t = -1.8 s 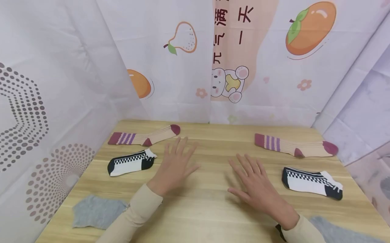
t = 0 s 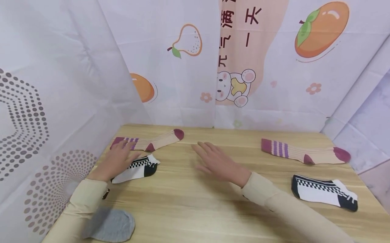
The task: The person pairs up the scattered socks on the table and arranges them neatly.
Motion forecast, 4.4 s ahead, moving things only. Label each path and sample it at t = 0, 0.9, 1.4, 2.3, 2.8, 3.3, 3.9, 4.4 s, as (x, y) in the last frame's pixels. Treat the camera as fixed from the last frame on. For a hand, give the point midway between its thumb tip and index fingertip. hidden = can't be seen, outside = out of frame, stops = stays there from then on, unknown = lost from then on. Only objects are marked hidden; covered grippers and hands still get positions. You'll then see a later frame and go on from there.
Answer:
beige sock with purple stripes: (149, 143) (149, 143) (149, 143) (149, 142) (149, 141) (150, 141) (153, 139) (156, 136)
left hand: (134, 148) (123, 143) (123, 143) (119, 138) (119, 142) (118, 142) (116, 141) (114, 139)
right hand: (192, 157) (179, 148) (174, 141) (172, 134) (176, 135) (177, 136) (180, 133) (184, 127)

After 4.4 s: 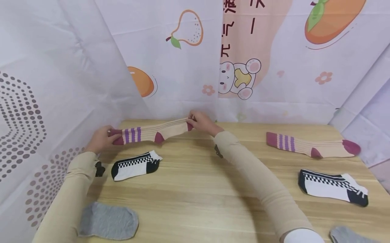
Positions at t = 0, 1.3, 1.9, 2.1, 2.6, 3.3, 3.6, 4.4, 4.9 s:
beige sock with purple stripes: (156, 133) (168, 139) (181, 141) (186, 142) (192, 145) (199, 150) (203, 152) (212, 158) (221, 169)
left hand: (114, 135) (125, 138) (136, 138) (140, 138) (144, 141) (154, 145) (156, 146) (164, 152) (171, 162)
right hand: (186, 122) (204, 130) (219, 136) (224, 137) (233, 141) (241, 146) (246, 149) (257, 156) (267, 167)

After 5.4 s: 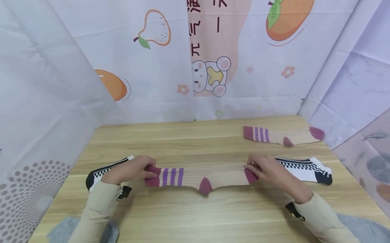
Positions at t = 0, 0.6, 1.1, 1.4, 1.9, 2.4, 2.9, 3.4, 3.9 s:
beige sock with purple stripes: (204, 178) (205, 187) (207, 194) (207, 198) (209, 201) stops
left hand: (151, 177) (156, 187) (157, 194) (159, 196) (166, 185) (162, 182) (193, 163) (210, 157) (215, 158)
right hand: (248, 170) (247, 178) (248, 184) (247, 188) (249, 182) (254, 177) (267, 168) (277, 169) (279, 168)

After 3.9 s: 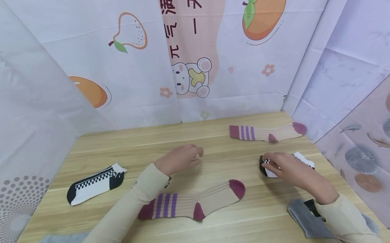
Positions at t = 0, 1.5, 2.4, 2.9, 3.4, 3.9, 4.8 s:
beige sock with purple stripes: (270, 134) (270, 134) (270, 134) (270, 134) (269, 137) (266, 135) (255, 133)
left hand: (200, 160) (232, 142) (245, 124) (240, 128) (237, 135) (230, 136) (216, 133)
right hand: (263, 166) (288, 140) (294, 123) (296, 125) (299, 131) (303, 127) (297, 127)

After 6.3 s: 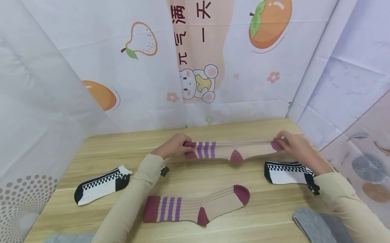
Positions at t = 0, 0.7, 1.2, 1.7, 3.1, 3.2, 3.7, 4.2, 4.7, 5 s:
beige sock with purple stripes: (199, 209) (199, 209) (199, 209) (199, 209) (199, 209) (199, 209) (199, 209) (199, 209) (199, 209) (197, 225)
beige sock with purple stripes: (234, 150) (224, 159) (221, 162) (214, 170) (195, 202) (195, 202) (197, 208) stops
left hand: (189, 151) (177, 162) (173, 166) (165, 176) (141, 205) (140, 205) (149, 212) (152, 208) (177, 218) (181, 225)
right hand: (278, 141) (270, 148) (267, 150) (260, 154) (244, 189) (244, 190) (243, 193) (239, 187) (218, 212) (212, 227)

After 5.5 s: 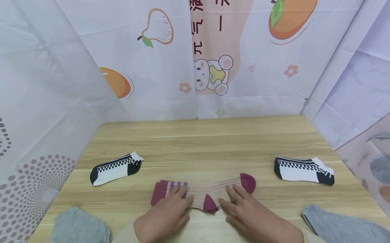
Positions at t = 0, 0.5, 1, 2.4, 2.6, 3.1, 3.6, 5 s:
beige sock with purple stripes: (208, 210) (208, 205) (208, 196) (211, 163) (211, 158) (210, 149) (208, 140) (207, 130)
beige sock with purple stripes: (206, 196) (207, 190) (207, 182) (209, 154) (209, 148) (209, 140) (207, 132) (206, 124)
left hand: (190, 211) (191, 204) (191, 195) (195, 161) (195, 155) (195, 146) (195, 137) (198, 130)
right hand: (221, 212) (222, 206) (222, 197) (221, 165) (220, 159) (219, 150) (214, 143) (213, 130)

